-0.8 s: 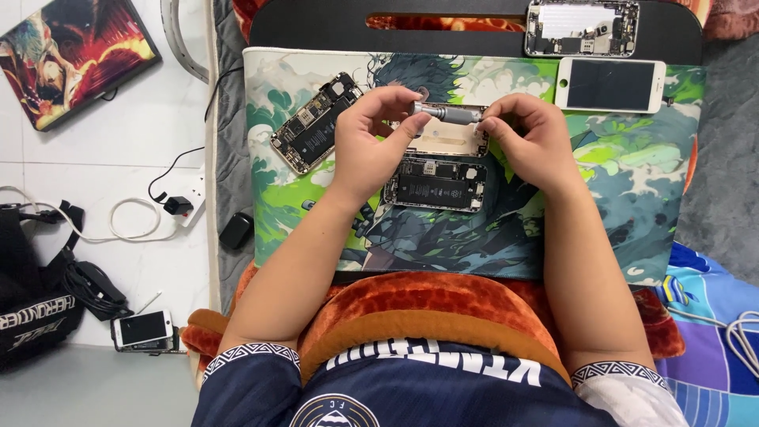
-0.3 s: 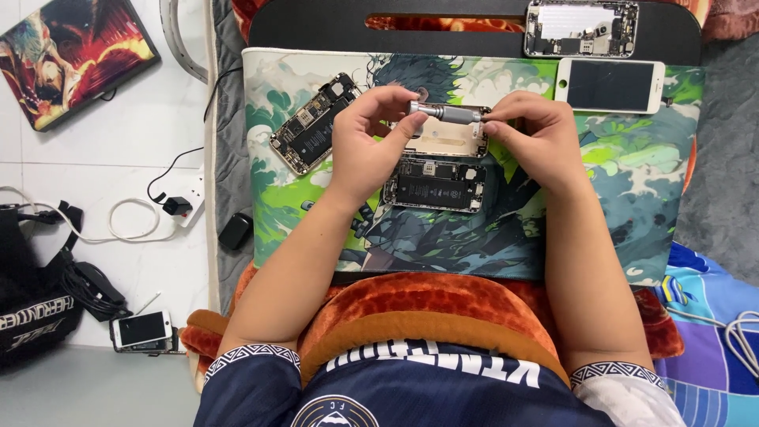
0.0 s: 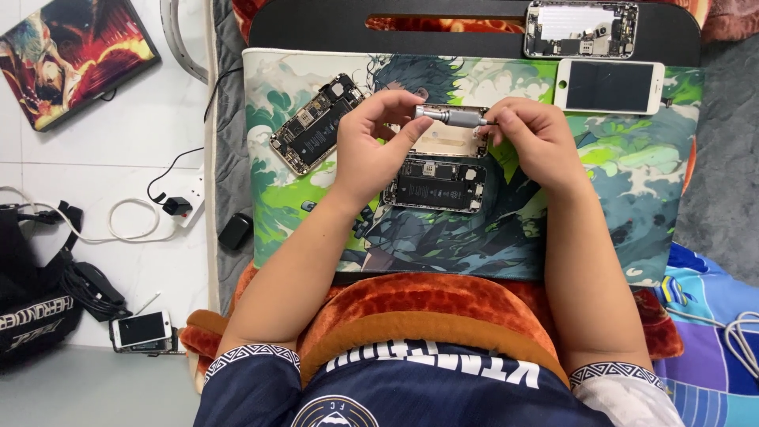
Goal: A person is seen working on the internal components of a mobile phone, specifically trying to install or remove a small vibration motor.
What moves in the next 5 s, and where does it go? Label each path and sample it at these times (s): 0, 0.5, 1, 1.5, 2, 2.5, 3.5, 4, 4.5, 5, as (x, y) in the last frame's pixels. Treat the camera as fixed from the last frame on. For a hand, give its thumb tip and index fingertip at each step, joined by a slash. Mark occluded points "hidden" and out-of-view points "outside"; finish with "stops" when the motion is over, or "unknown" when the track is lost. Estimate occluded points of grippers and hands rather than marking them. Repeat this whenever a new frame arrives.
right hand: (496, 112)/(491, 145) (498, 108)/(491, 142) (484, 128)/(489, 128) (481, 128)/(484, 132) (481, 125)/(486, 128) (481, 124)/(486, 126) (481, 126)/(483, 128) (488, 118)/(486, 136) (490, 112)/(482, 132) (481, 127)/(481, 134)

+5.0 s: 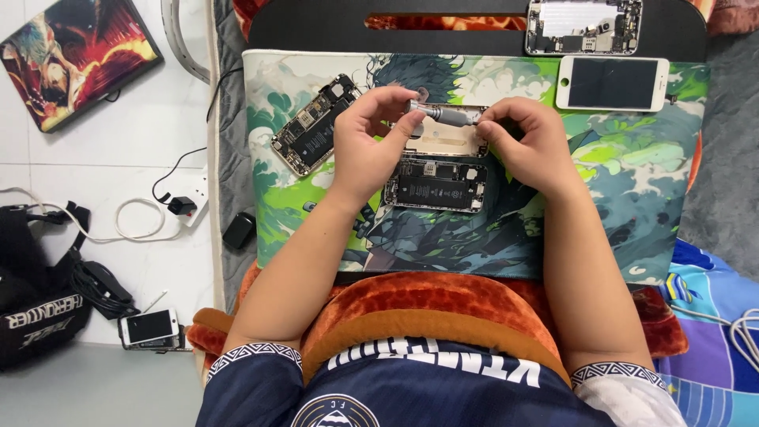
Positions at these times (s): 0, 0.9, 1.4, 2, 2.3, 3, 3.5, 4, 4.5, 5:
left hand: (424, 112)/(417, 98) (423, 111)/(419, 90) (418, 106)/(414, 83) (422, 108)/(419, 87) (424, 110)/(420, 82) (428, 123)/(423, 100) (426, 119)/(419, 102) stops
right hand: (480, 126)/(481, 133) (473, 137)/(478, 135) (477, 130)/(480, 136) (481, 129)/(483, 141) (474, 136)/(480, 138) (473, 125)/(471, 150) (476, 137)/(486, 129) (484, 130)/(485, 137) (496, 114)/(488, 147) (483, 130)/(483, 132)

